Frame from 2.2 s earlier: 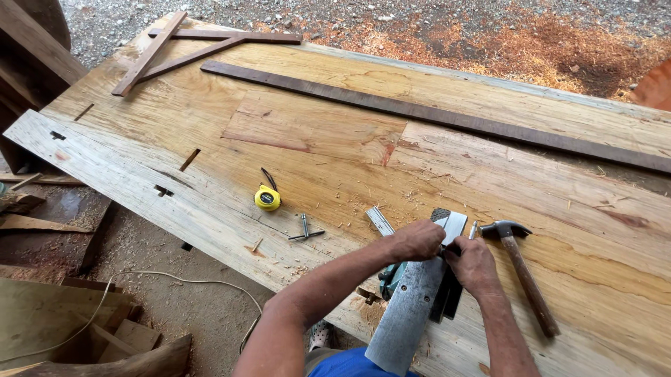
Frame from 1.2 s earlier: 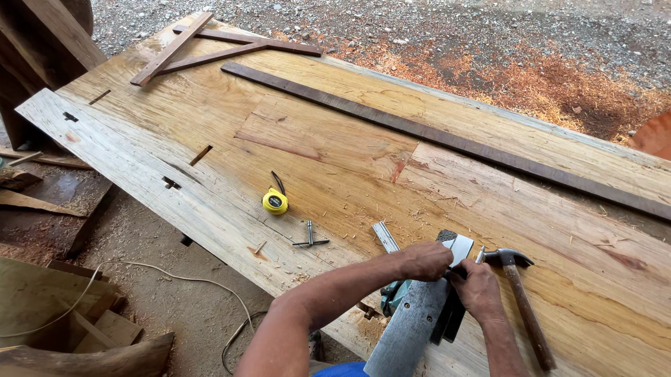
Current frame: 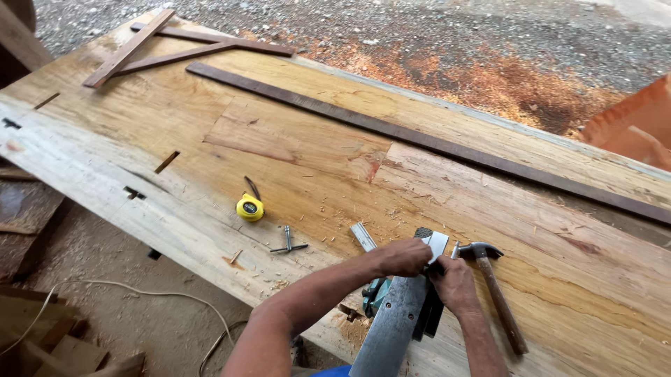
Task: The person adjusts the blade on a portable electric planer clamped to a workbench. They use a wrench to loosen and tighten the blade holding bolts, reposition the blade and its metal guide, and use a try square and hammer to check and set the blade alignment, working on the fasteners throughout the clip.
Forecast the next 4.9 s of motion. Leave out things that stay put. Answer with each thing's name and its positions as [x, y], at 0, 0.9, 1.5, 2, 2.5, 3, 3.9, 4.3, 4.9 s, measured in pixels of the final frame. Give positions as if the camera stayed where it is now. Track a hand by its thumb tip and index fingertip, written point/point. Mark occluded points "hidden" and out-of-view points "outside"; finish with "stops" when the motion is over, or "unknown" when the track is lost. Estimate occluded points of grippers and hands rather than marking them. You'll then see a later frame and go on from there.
teal and silver electric planer: [403, 301] [403, 303] [405, 293] [405, 292] [405, 293] [406, 296] [403, 310] [402, 311] [410, 318]
white cigarette: [455, 250] [455, 251] [457, 253] [456, 253] [456, 253] [459, 253] [456, 260] [458, 266] [465, 265]

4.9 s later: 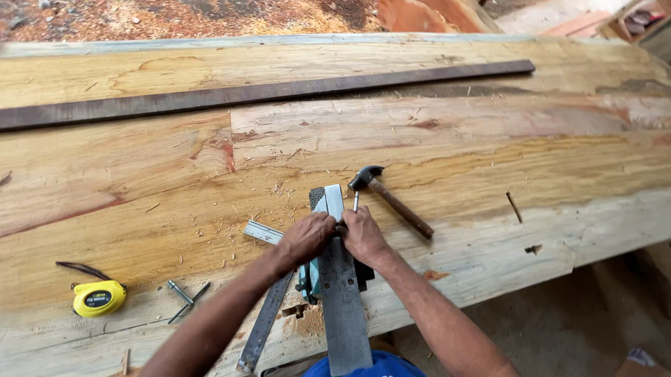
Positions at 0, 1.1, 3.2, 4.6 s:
teal and silver electric planer: [337, 270] [333, 276] [320, 284] [314, 293]
metal try square: [279, 288] [279, 288] [282, 270] [329, 224]
white cigarette: [355, 201] [355, 209] hidden [376, 253]
left hand: [334, 226]/[331, 226] [318, 236]/[313, 238] [270, 313]/[263, 304] [305, 289]/[286, 256]

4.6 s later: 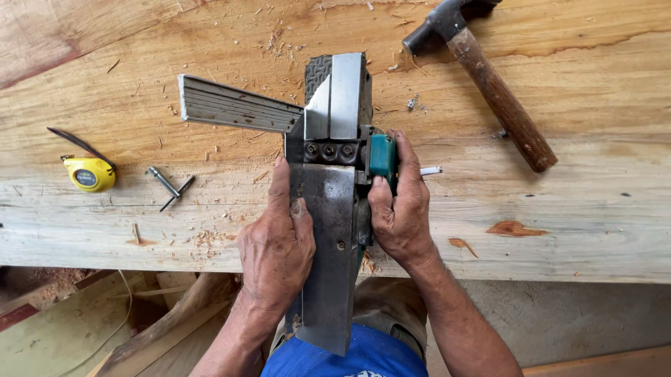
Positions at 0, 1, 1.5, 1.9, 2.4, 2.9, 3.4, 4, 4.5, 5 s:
teal and silver electric planer: [331, 199] [334, 198] [332, 195] [338, 187] stops
metal try square: [294, 152] [295, 152] [257, 177] [263, 208] [279, 194] [282, 195] [271, 194] [267, 195] [272, 194] [291, 156]
white cigarette: [431, 171] [433, 171] [435, 169] [437, 161] stops
left hand: [302, 208]/[274, 158] [306, 211]/[278, 159] [275, 220]/[248, 179] [290, 265]/[262, 226] [307, 242]/[286, 222] [306, 243]/[291, 222] [297, 242]/[287, 226] [294, 242]/[286, 225] [292, 242]/[290, 225] [297, 188]/[287, 181]
right hand: [381, 180]/[402, 132] [382, 192]/[400, 132] [382, 182]/[402, 133] [387, 174]/[402, 129] [387, 167]/[401, 125] [389, 168]/[400, 125] [389, 170]/[401, 125] [388, 170]/[402, 125] [388, 170]/[402, 126] [383, 166]/[398, 125]

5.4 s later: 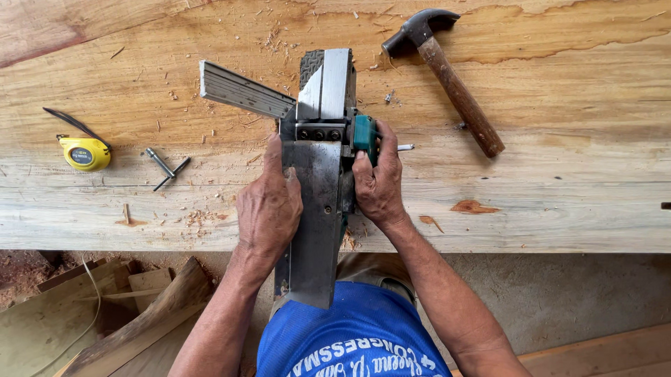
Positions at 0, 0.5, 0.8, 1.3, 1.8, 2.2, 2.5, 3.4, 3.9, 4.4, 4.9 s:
teal and silver electric planer: [322, 176] [321, 176] [322, 176] [320, 169] [319, 168] [321, 171] [322, 175] [348, 176] [388, 180] [400, 180] [397, 180]
metal try square: [287, 138] [287, 140] [287, 139] [333, 154] [332, 151] [324, 148] [283, 158] [99, 190] [238, 197] [251, 217] [264, 210]
white cigarette: [406, 148] [405, 147] [404, 146] [404, 148] [403, 148] [403, 148] [405, 148] [426, 145] [451, 150] stops
left hand: [294, 176]/[272, 136] [294, 176]/[271, 137] [294, 177]/[271, 136] [322, 189]/[309, 146] [328, 189]/[313, 141] [322, 181]/[308, 142] [287, 192]/[275, 155] [137, 190]/[166, 200] [263, 220]/[247, 198] [289, 224]/[278, 200] [303, 237]/[276, 211]
right hand: [361, 155]/[377, 121] [362, 158]/[377, 122] [363, 161]/[377, 121] [359, 149]/[374, 120] [358, 157]/[374, 121] [361, 155]/[374, 121] [362, 153]/[374, 121] [390, 157]/[394, 120] [422, 157]/[423, 130] [427, 154]/[425, 137] [426, 155]/[427, 132]

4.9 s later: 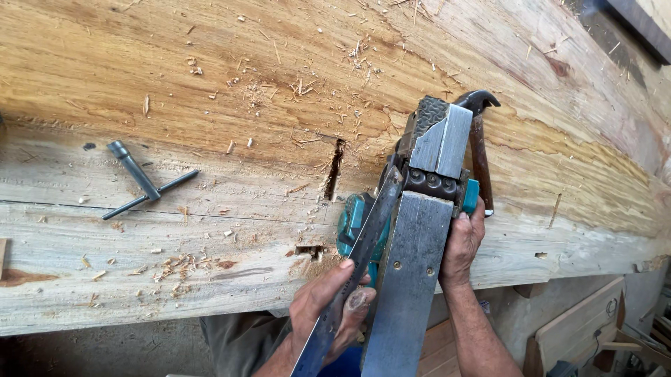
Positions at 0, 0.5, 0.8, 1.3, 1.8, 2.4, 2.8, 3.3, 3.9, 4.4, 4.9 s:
teal and silver electric planer: [420, 228] [402, 227] [380, 220] [384, 221] [381, 223] [388, 225] [383, 223] [379, 222] [382, 222] stops
metal try square: [354, 267] [293, 277] [256, 152] [318, 167] stops
white cigarette: [483, 212] [477, 211] [460, 209] [455, 216] [452, 217] [451, 219] [449, 217] [447, 211] [429, 182] [442, 159] [441, 160]
left hand: [371, 295]/[349, 264] [236, 295]/[238, 283] [244, 187]/[211, 198] [362, 173]/[352, 170] [364, 166]/[352, 175] [371, 179]/[367, 175] [366, 174]/[360, 171] [362, 166]/[354, 166] [380, 176]/[373, 170] [377, 168]/[369, 171] [385, 173]/[377, 166]
right hand: [463, 214]/[457, 192] [444, 221]/[451, 187] [428, 216]/[437, 179] [418, 204]/[429, 184] [416, 209]/[423, 186] [417, 211]/[425, 187] [416, 209]/[425, 185] [415, 206]/[426, 179] [404, 188]/[407, 188] [422, 190]/[423, 180] [425, 181]/[427, 178]

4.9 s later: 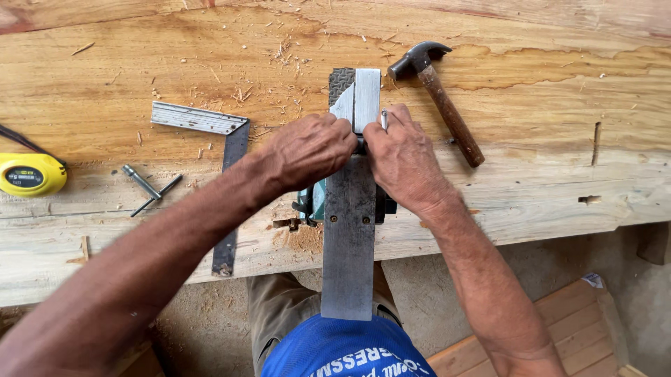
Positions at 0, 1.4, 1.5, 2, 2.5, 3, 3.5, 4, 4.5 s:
teal and silver electric planer: [350, 188] [327, 184] stops
T-handle socket wrench: [151, 191] [301, 134] [301, 133] [288, 137] [307, 147] [320, 142] [334, 150] [334, 147] [119, 168]
white cigarette: [385, 120] [408, 148] [405, 148] [400, 150] [399, 150] [399, 150] [397, 148] [398, 148] [402, 165]
left hand: [340, 146]/[333, 142] [304, 142]/[290, 136] [307, 141]/[292, 138] [296, 144]/[291, 151] [304, 146]/[298, 147] [328, 141]/[322, 152] [337, 139]/[335, 148] [341, 143]/[333, 146] [138, 163]/[125, 165]
right hand: [376, 144]/[377, 141] [362, 158]/[369, 127] [359, 160]/[367, 127] [355, 166]/[363, 131] [354, 167]/[362, 133] [352, 167]/[366, 130] [352, 165]/[362, 131] [353, 163]/[364, 129] [369, 172]/[384, 132]

